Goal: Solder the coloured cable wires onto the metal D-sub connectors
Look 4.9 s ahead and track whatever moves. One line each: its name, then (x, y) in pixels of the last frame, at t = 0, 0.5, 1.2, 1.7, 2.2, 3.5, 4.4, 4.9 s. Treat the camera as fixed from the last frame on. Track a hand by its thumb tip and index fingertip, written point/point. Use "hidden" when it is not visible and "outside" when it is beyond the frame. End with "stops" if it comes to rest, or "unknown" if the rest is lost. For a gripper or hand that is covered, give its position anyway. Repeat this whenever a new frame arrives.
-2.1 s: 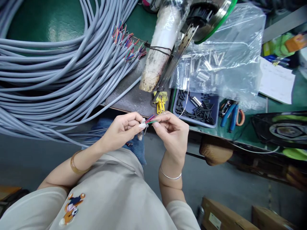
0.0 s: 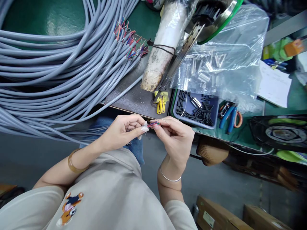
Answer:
grey cable with coloured wire ends: (144, 127) (143, 128) (143, 129) (147, 132) (146, 125) (153, 167) (143, 126) (145, 129)
metal D-sub connector: (196, 102) (196, 102) (196, 102) (196, 102) (196, 102) (196, 102) (193, 130) (154, 124)
left hand: (155, 131)/(146, 130) (151, 130)/(146, 132) (149, 131)/(148, 133) (153, 132)/(148, 135) (150, 125)/(147, 130) (156, 171)/(147, 173) (149, 129)/(141, 131) (151, 135)/(144, 137)
right hand: (153, 123)/(150, 122) (153, 124)/(149, 125) (153, 125)/(151, 127) (153, 126)/(153, 128) (167, 120)/(163, 122) (218, 114)/(218, 119) (200, 127)/(209, 139) (152, 135)/(153, 138)

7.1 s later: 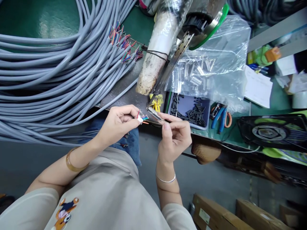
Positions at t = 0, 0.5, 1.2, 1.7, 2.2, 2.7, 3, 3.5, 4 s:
grey cable with coloured wire ends: (140, 119) (142, 112) (142, 110) (142, 111) (141, 111) (142, 110) (142, 112) (141, 115) (141, 111)
metal D-sub connector: (155, 115) (153, 111) (152, 108) (152, 108) (151, 110) (152, 107) (151, 111) (148, 111) (150, 108)
left hand: (144, 122)/(137, 124) (147, 115)/(138, 119) (147, 111)/(138, 115) (146, 112)/(137, 117) (146, 112)/(137, 117) (145, 113)/(138, 116) (144, 115)/(138, 119) (144, 117)/(141, 120) (143, 112)/(139, 118)
right hand: (164, 122)/(164, 129) (160, 119)/(161, 127) (157, 117)/(159, 126) (156, 118)/(157, 125) (154, 118)/(156, 127) (154, 116)/(155, 123) (153, 120)/(154, 128) (154, 118)/(156, 123) (154, 116)/(155, 123)

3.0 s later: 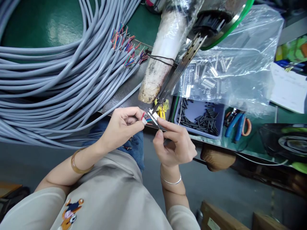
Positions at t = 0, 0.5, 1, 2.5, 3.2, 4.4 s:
right hand: (157, 129)/(157, 137) (158, 127)/(159, 133) (157, 125)/(158, 132) (155, 123)/(156, 130) (153, 125)/(155, 130) (156, 129)/(157, 132)

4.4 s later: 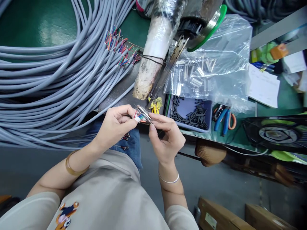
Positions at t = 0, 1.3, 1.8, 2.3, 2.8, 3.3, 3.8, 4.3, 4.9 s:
grey cable with coloured wire ends: (137, 119) (140, 113) (139, 112) (138, 113) (138, 125) (140, 132) (136, 126) (138, 118) (138, 114)
metal D-sub connector: (144, 114) (146, 110) (145, 111) (144, 111) (143, 121) (144, 124) (142, 120) (146, 112) (146, 109)
left hand: (142, 121)/(135, 123) (144, 115)/(139, 116) (144, 114)/(137, 116) (144, 115)/(135, 117) (147, 128)/(141, 119) (140, 134)/(145, 136) (137, 127)/(138, 127) (139, 116)/(143, 120) (138, 115)/(144, 117)
right hand: (150, 125)/(151, 128) (149, 120)/(150, 122) (147, 120)/(149, 122) (146, 122)/(147, 123) (153, 125)/(152, 126) (149, 134)/(147, 135) (151, 129)/(152, 129) (150, 122)/(151, 126) (147, 119)/(148, 123)

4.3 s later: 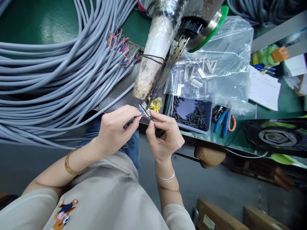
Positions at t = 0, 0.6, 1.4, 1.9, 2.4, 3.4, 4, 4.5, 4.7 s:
grey cable with coloured wire ends: (138, 117) (138, 114) (137, 114) (138, 111) (138, 111) (142, 125) (139, 145) (134, 132) (135, 127)
metal D-sub connector: (146, 111) (146, 109) (144, 110) (145, 107) (144, 108) (152, 126) (152, 142) (142, 126) (143, 121)
left hand: (138, 116)/(143, 119) (138, 114)/(144, 116) (137, 114)/(139, 115) (139, 111)/(142, 113) (140, 112)/(141, 113) (148, 127)/(142, 129) (145, 155)/(142, 155) (143, 140)/(132, 134) (143, 132)/(133, 128)
right hand: (149, 121)/(150, 126) (147, 119)/(148, 123) (146, 119)/(147, 122) (145, 117)/(147, 121) (144, 119)/(146, 123) (150, 135)/(151, 139) (152, 132)/(154, 137) (158, 139)/(163, 140) (147, 133)/(148, 135)

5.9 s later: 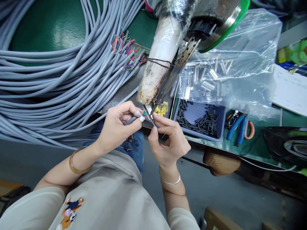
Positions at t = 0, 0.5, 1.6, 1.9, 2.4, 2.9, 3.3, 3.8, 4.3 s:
grey cable with coloured wire ends: (140, 118) (141, 116) (135, 134) (133, 137) (166, 177) (121, 144) (139, 136) (141, 135) (135, 138)
metal D-sub connector: (149, 114) (150, 113) (147, 125) (144, 128) (187, 178) (137, 141) (148, 127) (149, 126) (144, 126)
black heat-shrink sleeve: hidden hidden hidden hidden hidden hidden (166, 146) (153, 140) (145, 140)
left hand: (146, 119)/(138, 119) (146, 118)/(139, 119) (140, 137)/(139, 128) (135, 141)/(135, 131) (159, 175)/(159, 178) (130, 145)/(122, 148) (145, 140)/(136, 139) (146, 141)/(139, 140) (142, 142)/(136, 131)
right hand: (152, 126)/(153, 132) (152, 124)/(153, 129) (172, 152)/(165, 147) (135, 145)/(136, 146) (206, 122)/(201, 124) (194, 106)/(194, 107) (169, 144)/(168, 143) (151, 139)/(149, 140) (151, 144)/(150, 141)

